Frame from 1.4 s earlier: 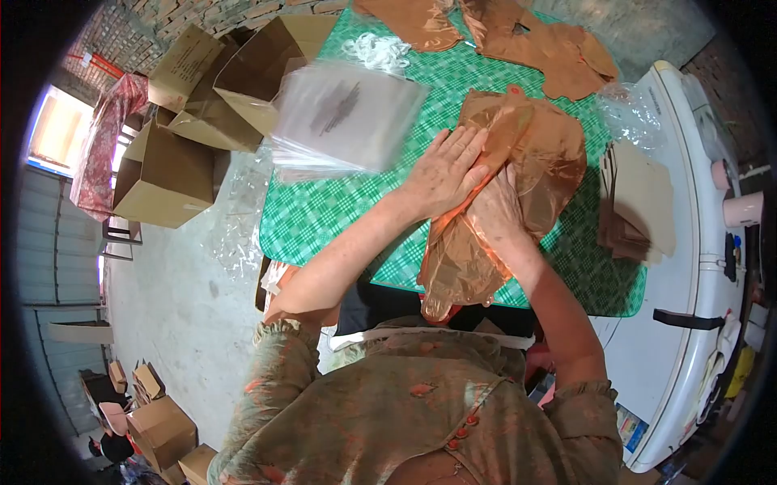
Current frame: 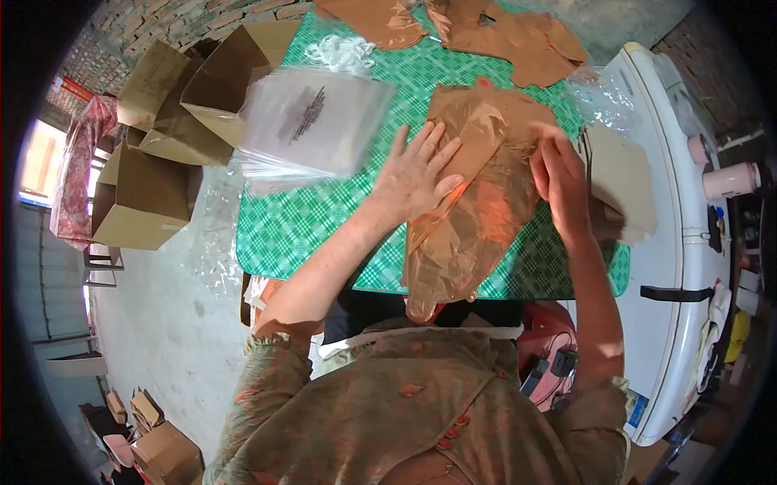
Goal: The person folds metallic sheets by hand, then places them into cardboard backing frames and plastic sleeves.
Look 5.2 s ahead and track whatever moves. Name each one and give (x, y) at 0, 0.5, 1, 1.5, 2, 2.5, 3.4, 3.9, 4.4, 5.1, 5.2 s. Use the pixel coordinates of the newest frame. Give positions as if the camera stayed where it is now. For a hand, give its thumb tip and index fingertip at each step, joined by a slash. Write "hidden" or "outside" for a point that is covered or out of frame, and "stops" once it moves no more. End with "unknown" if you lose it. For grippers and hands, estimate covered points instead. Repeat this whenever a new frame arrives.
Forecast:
copper metallic foil sheet: (476, 192) (476, 195) (474, 195) (478, 194) (475, 189) (474, 174) (485, 180) (477, 186) (472, 192) (457, 191) (458, 192)
left hand: (457, 180)/(456, 138) (458, 183)/(455, 139) (462, 186)/(456, 138) (436, 267)/(439, 215) (477, 180)/(462, 126) (471, 182)/(458, 130) (473, 179)/(466, 132) (474, 181)/(467, 136) (474, 180)/(470, 138) (460, 179)/(462, 144) (451, 178)/(461, 142)
right hand: (538, 143)/(525, 135) (444, 157)/(436, 124) (463, 136)/(455, 106) (464, 134)/(458, 105) (470, 138)/(459, 107) (445, 214)/(409, 151) (434, 443)/(356, 383) (514, 236)/(520, 220) (533, 120)/(549, 128) (483, 76)/(501, 72) (487, 76)/(502, 69)

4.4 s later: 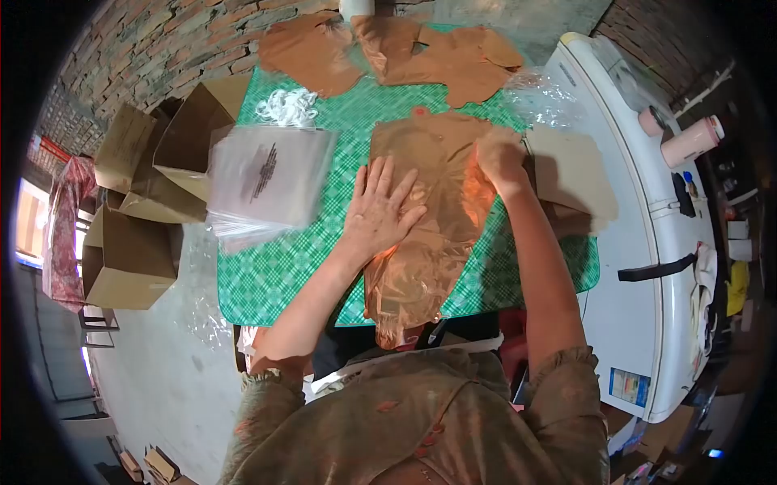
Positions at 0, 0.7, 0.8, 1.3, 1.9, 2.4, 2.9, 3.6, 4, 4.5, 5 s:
copper metallic foil sheet: (425, 218) (409, 221) (410, 222) (411, 230) (408, 226) (405, 222) (404, 219) stops
left hand: (421, 208)/(411, 170) (408, 209)/(405, 176) (401, 210)/(405, 174) (404, 208)/(404, 182) (401, 210)/(391, 178) (403, 208)/(399, 177) (406, 202)/(399, 176) (410, 189)/(386, 147) (423, 209)/(421, 172) (422, 210)/(424, 172) (428, 217)/(425, 179)
right hand: (476, 136)/(493, 140) (416, 106)/(436, 98) (414, 108)/(432, 96) (456, 211)/(450, 181) (432, 230)/(432, 191) (421, 236)/(422, 192) (419, 237)/(420, 197) (418, 236)/(422, 207) (419, 235)/(419, 198) (429, 210)/(435, 169) (428, 189)/(437, 155)

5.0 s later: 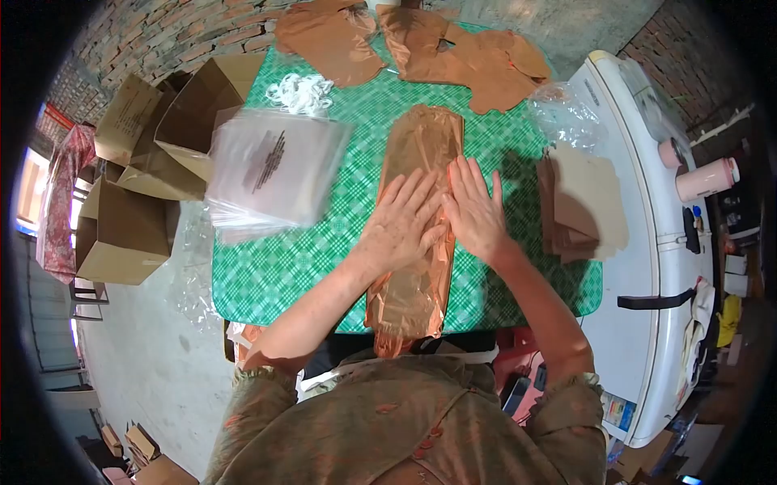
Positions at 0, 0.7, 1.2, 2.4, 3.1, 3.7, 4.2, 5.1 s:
right hand: (443, 197)/(456, 163) (452, 136)/(456, 109) (444, 146)/(441, 126) (454, 164)/(456, 142) (453, 154)/(456, 142) (452, 132)/(449, 121) (458, 151)/(451, 130) (437, 135)/(443, 106)

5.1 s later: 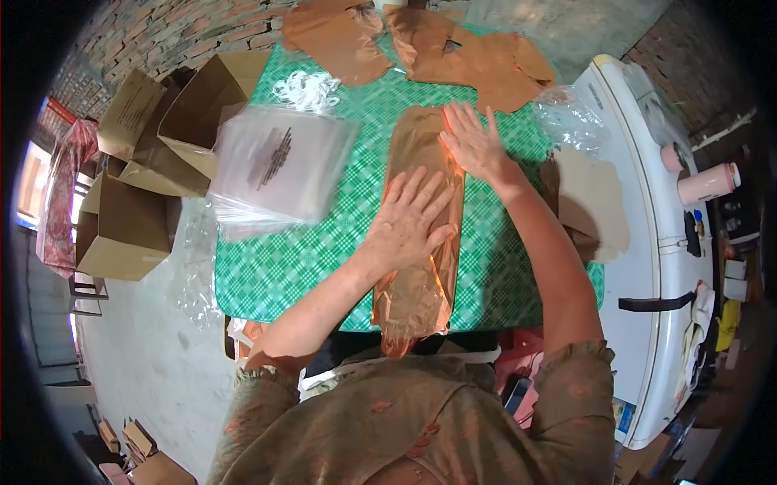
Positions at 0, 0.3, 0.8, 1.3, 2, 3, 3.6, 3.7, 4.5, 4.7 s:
right hand: (444, 136)/(450, 107) (417, 162)/(404, 134) (439, 126)/(440, 95) (460, 215)/(460, 182) (443, 387)/(428, 350) (433, 150)/(434, 138) (466, 173)/(465, 148) (479, 222)/(475, 200) (456, 267)/(449, 272) (454, 265)/(455, 244)

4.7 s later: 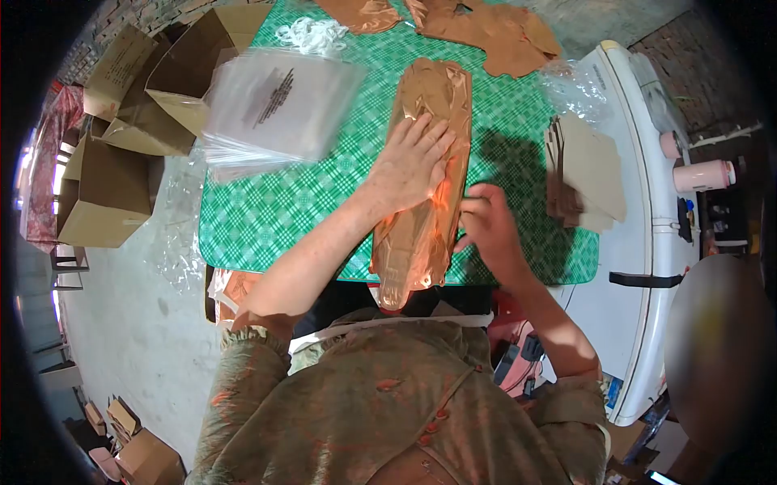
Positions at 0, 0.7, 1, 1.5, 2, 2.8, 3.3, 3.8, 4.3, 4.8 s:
copper metallic foil sheet: (424, 178) (424, 178) (419, 204) (418, 233) (418, 228) (420, 234) (421, 234) (428, 225) (433, 145) (429, 148)
left hand: (441, 163)/(448, 131) (442, 160)/(448, 130) (441, 192)/(441, 157) (413, 213)/(441, 179) (400, 216)/(418, 186) (357, 277)/(415, 241) (388, 264)/(422, 227) (379, 235)/(418, 215) (398, 182)/(400, 155) (370, 192)/(368, 160)
right hand: (458, 214)/(460, 194) (452, 201)/(443, 182) (450, 228)/(441, 210) (446, 255)/(438, 239) (447, 247)/(440, 214) (448, 250)/(438, 216) (445, 261)/(440, 218) (453, 245)/(444, 213) (459, 175)/(456, 190) (457, 166)/(456, 184)

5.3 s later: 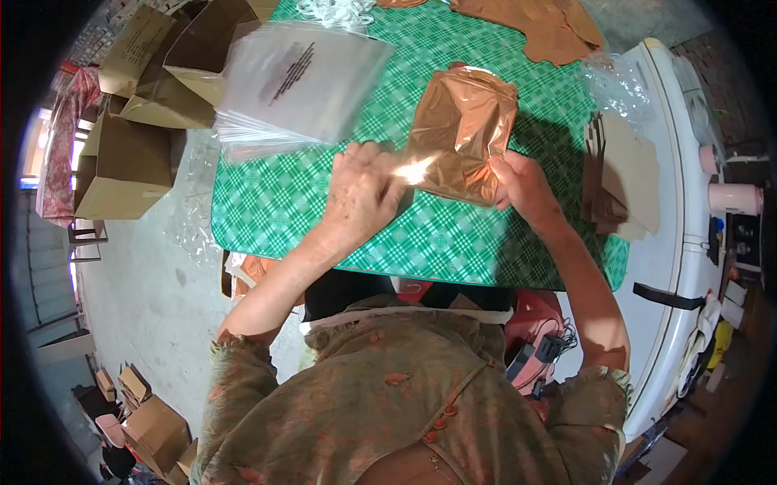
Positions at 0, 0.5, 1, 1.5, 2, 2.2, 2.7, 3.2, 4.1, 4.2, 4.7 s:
left hand: (405, 174)/(394, 172) (448, 193)/(455, 134) (470, 221)/(483, 154) (472, 218)/(486, 157) (472, 215)/(487, 158) (470, 214)/(484, 155) (469, 215)/(484, 158) (471, 159)/(489, 124) (470, 158)/(486, 125) (471, 158)/(486, 125) (472, 168)/(490, 135)
right hand: (490, 158)/(488, 176) (488, 159)/(483, 168) (488, 159)/(488, 166) (482, 199)/(506, 177) (507, 185)/(514, 162) (499, 190)/(504, 159) (489, 193)/(489, 162) (488, 194)/(487, 168) (489, 221)/(489, 181) (486, 221)/(486, 180) (481, 223)/(483, 187)

